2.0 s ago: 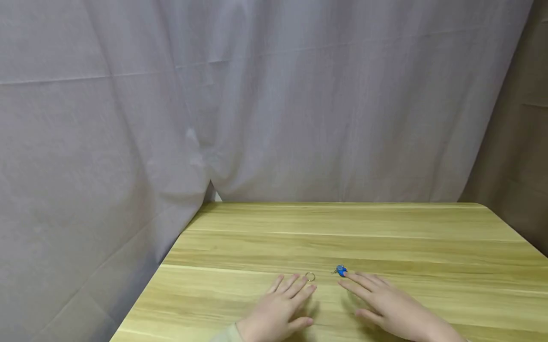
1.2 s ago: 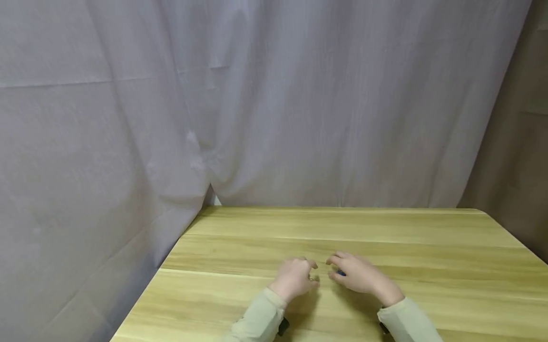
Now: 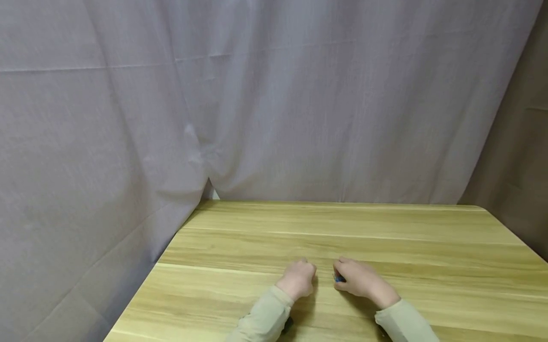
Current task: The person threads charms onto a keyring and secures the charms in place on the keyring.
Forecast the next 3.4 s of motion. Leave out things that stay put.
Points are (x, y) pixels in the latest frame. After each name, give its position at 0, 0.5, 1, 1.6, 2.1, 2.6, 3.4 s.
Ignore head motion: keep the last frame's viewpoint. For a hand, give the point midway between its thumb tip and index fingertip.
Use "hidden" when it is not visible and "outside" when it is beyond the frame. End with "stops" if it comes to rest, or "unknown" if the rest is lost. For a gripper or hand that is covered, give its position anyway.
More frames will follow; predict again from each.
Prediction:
gold metal keyring: hidden hidden hidden (307, 247) (314, 244) (317, 238) hidden
blue elephant charm: (339, 277) hidden hidden hidden (327, 250) (326, 249) hidden
left hand: (318, 284) (318, 281) (315, 272) (319, 239) (323, 238) (325, 236) unknown
right hand: (344, 282) (349, 287) (351, 281) (336, 250) (334, 240) (335, 234) unknown

